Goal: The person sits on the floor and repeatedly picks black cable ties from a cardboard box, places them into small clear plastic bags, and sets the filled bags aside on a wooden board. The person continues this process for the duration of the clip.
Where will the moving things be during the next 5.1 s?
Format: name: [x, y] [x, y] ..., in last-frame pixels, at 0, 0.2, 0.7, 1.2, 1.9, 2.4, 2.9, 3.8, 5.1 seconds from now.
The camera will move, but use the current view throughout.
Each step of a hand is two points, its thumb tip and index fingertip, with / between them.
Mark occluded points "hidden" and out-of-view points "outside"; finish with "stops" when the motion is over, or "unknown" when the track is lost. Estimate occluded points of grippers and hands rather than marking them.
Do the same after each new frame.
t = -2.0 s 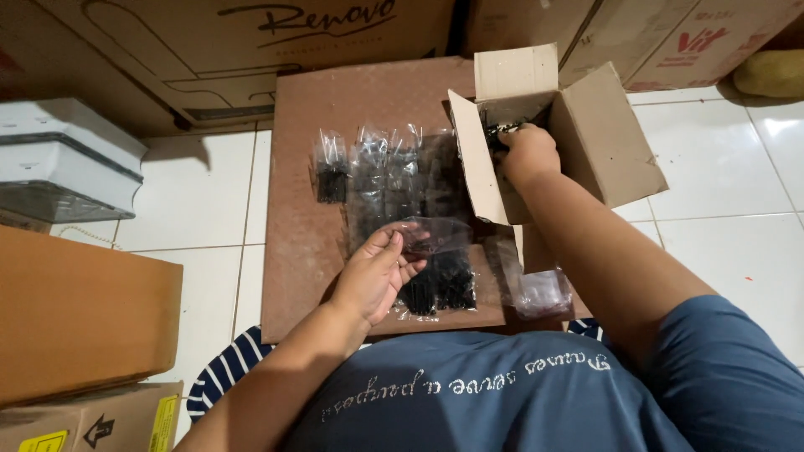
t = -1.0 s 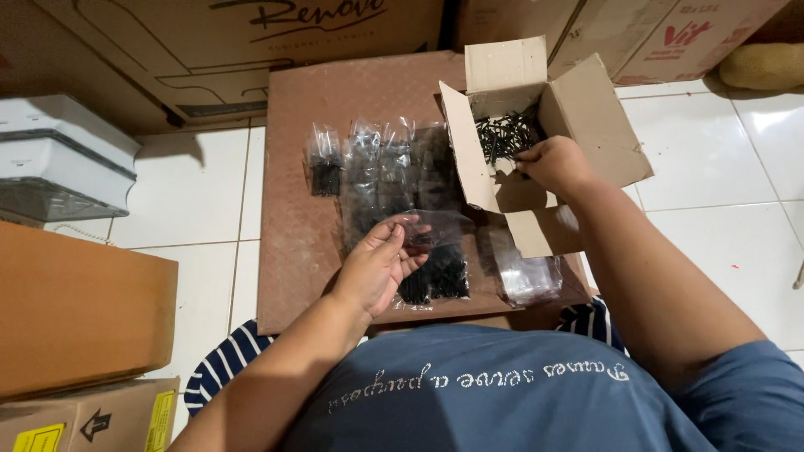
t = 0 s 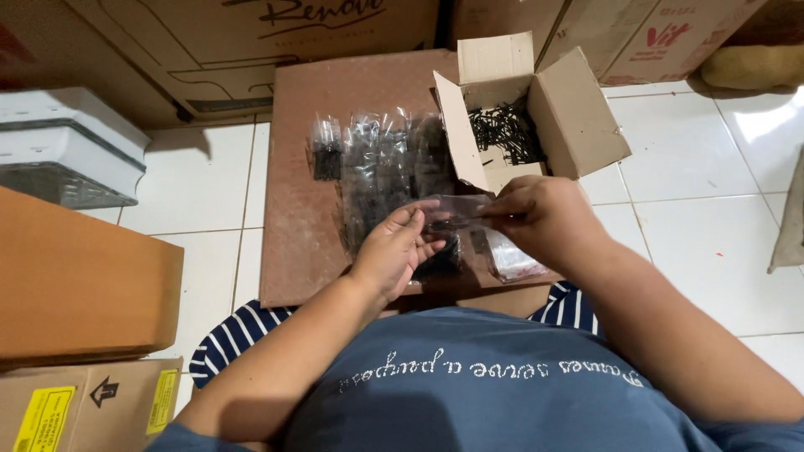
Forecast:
small clear plastic bag: [450, 212] [452, 216] [457, 209] [460, 211] [464, 224] [465, 226] [445, 208] [441, 209] [439, 211]
small bunch of black cable ties: [480, 216] [463, 220] hidden hidden hidden hidden hidden hidden hidden
left hand: [420, 210]/[434, 202] [424, 214]/[436, 207] [417, 211]/[428, 205] [423, 211]/[436, 204] [431, 215]/[446, 207] [437, 220]/[452, 210] [411, 206]/[424, 196] [408, 204]/[422, 197] [404, 207]/[417, 200]
right hand: [490, 223]/[481, 211] [478, 227]/[472, 218] [518, 212]/[513, 196] [496, 215]/[509, 202] [486, 236]/[482, 220] [481, 232]/[477, 220] [536, 146]/[535, 134] [530, 150]/[530, 145] [530, 152]/[524, 145]

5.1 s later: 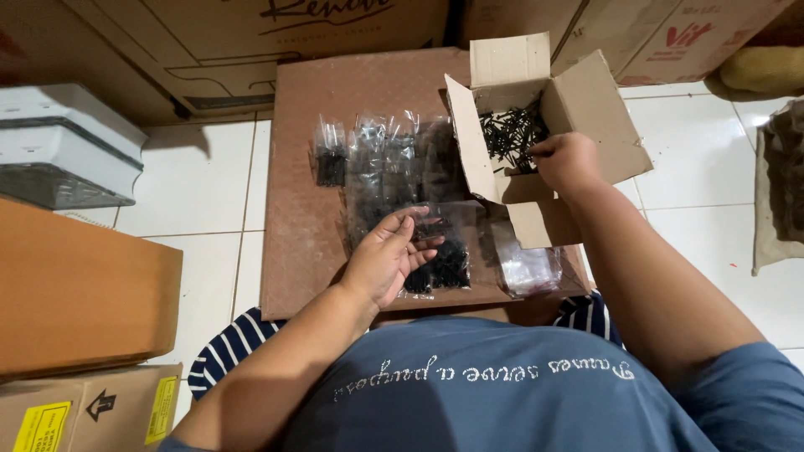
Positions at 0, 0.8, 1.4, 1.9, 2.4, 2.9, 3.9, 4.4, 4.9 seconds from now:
small clear plastic bag: [443, 221] [462, 229] [459, 236] [459, 238] [463, 236] [467, 248] [444, 218] stops
small bunch of black cable ties: [526, 157] [492, 226] [474, 236] [485, 234] [484, 233] hidden hidden hidden hidden
left hand: [407, 216]/[421, 209] [423, 224]/[437, 216] [426, 230]/[440, 221] [426, 231]/[440, 222] [428, 229]/[442, 221] [441, 236]/[456, 228] [408, 213]/[423, 206] stops
right hand: [538, 156]/[532, 148] [504, 233]/[504, 217] [482, 240]/[484, 225] [503, 240]/[496, 229] [496, 243]/[493, 230] [479, 255]/[476, 238] [522, 158]/[521, 144] [528, 148]/[527, 137] [518, 160]/[522, 153]

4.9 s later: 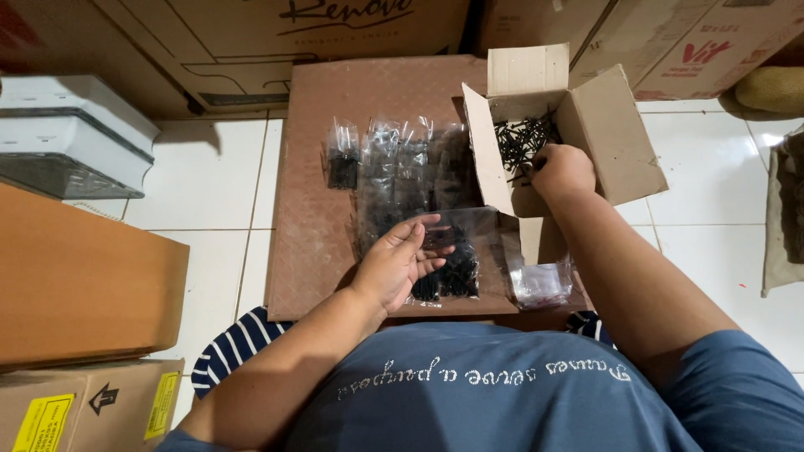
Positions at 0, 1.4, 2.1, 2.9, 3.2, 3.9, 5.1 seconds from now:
small clear plastic bag: [457, 227] [481, 240] [475, 250] [491, 248] [493, 251] [483, 252] [456, 231]
small bunch of black cable ties: [533, 164] [534, 226] [503, 249] [523, 240] [524, 240] [501, 254] hidden
left hand: [421, 222]/[436, 216] [438, 235]/[454, 224] [448, 242]/[466, 232] [449, 238]/[466, 229] [453, 239]/[470, 229] [459, 241]/[476, 233] [419, 227]/[434, 215]
right hand: [531, 172]/[536, 166] [544, 252]/[546, 233] [499, 255]/[512, 242] [534, 247]/[544, 229] [538, 238]/[547, 224] [499, 246]/[518, 230] [524, 168]/[517, 155]

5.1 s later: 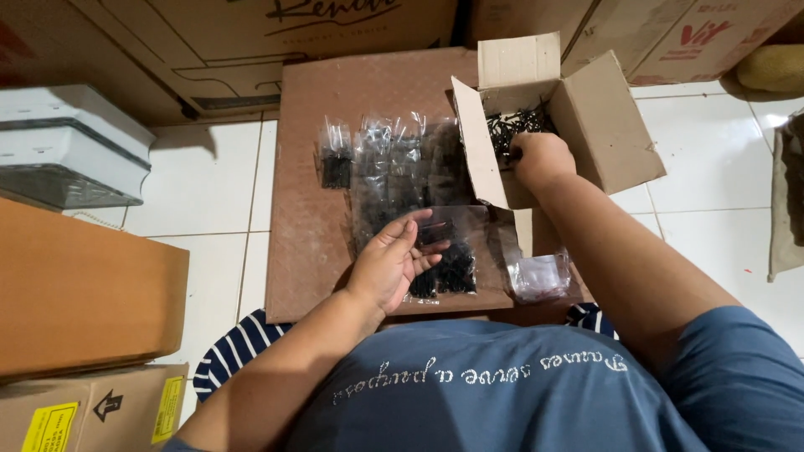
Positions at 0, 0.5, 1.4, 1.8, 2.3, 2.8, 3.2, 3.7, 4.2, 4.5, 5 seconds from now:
small clear plastic bag: [450, 226] [448, 227] [459, 236] [466, 242] [467, 245] [467, 247] [468, 243] [466, 252] stops
small bunch of black cable ties: hidden [514, 151] [524, 218] [510, 236] [498, 232] [491, 242] [507, 241] [489, 248] hidden hidden hidden
left hand: [413, 223]/[427, 211] [410, 223]/[425, 211] [419, 233]/[436, 220] [423, 237]/[441, 223] [432, 239]/[448, 230] [434, 238]/[449, 227] [428, 237]/[444, 223] [440, 242]/[457, 231] stops
right hand: [518, 160]/[511, 148] [523, 149]/[523, 144] [534, 222]/[531, 210] [516, 239]/[514, 226] [507, 235]/[509, 226] [495, 245]/[494, 230] [526, 249]/[528, 235] [496, 246]/[510, 235] [516, 255]/[516, 231] [514, 254]/[519, 234] [512, 251]/[524, 220]

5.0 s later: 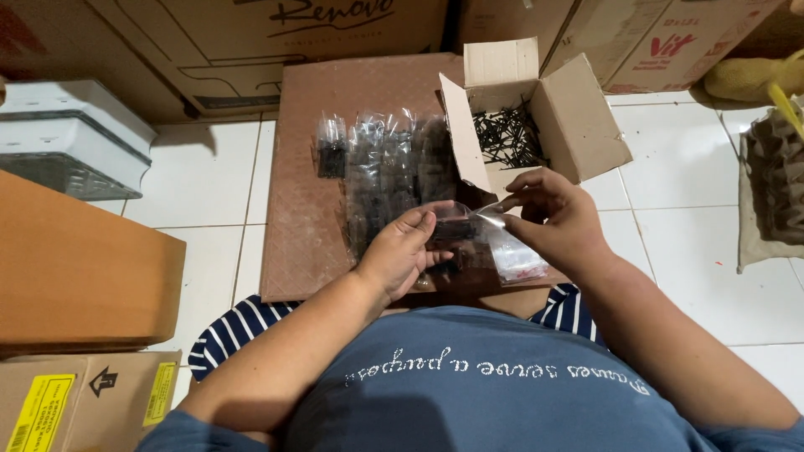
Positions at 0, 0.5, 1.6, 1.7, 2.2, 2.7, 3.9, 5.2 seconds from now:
small clear plastic bag: [461, 222] [464, 227] [448, 217] [447, 216] [443, 214] [448, 207] [468, 224] [461, 217]
small bunch of black cable ties: hidden hidden hidden hidden hidden [514, 171] [505, 200] hidden
left hand: [433, 211]/[449, 201] [436, 214]/[452, 208] [414, 206]/[423, 196] [413, 206]/[422, 196] [410, 206]/[420, 196] [413, 206]/[424, 197] [436, 226]/[444, 210] [434, 216]/[439, 202]
right hand: [499, 217]/[509, 188] [487, 225]/[496, 194] [506, 165]/[504, 153] [506, 165]/[505, 155] [514, 159]/[508, 155] [532, 178]/[530, 166] [518, 213]/[519, 203] [536, 142]/[535, 131]

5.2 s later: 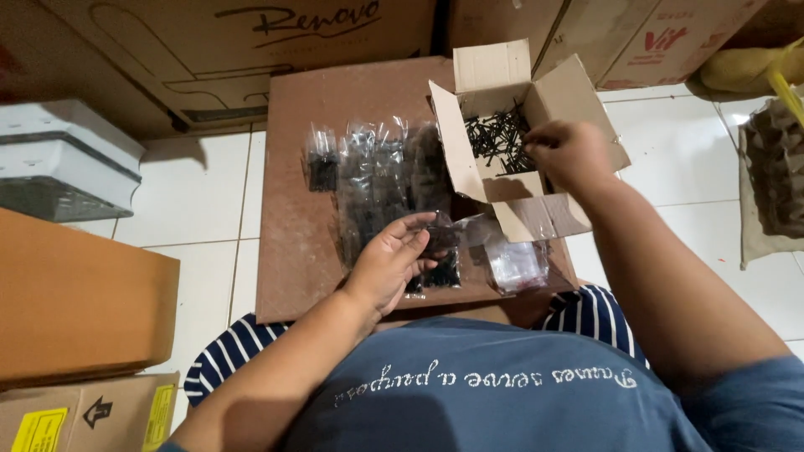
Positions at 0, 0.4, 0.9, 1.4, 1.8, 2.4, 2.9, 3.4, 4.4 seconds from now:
small clear plastic bag: [455, 234] [443, 235] [436, 231] [438, 231] [438, 230] [456, 253] [455, 254] [456, 249] [456, 243]
small bunch of black cable ties: hidden hidden hidden [518, 160] [533, 177] [474, 246] [476, 247] [489, 241] [489, 230]
left hand: [426, 234]/[432, 218] [414, 233]/[420, 217] [412, 229]/[418, 214] [408, 232]/[415, 217] [405, 235]/[412, 218] [431, 252]/[437, 233] [431, 251]/[437, 235] [426, 249]/[433, 234] [425, 250]/[429, 230]
right hand: [530, 151]/[528, 138] [485, 170]/[503, 151] [496, 163]/[501, 153] [527, 161]/[523, 152] [535, 184]/[537, 173] [488, 249]/[487, 236] [488, 258]/[488, 234] [503, 247]/[512, 223] [496, 238]/[505, 228]

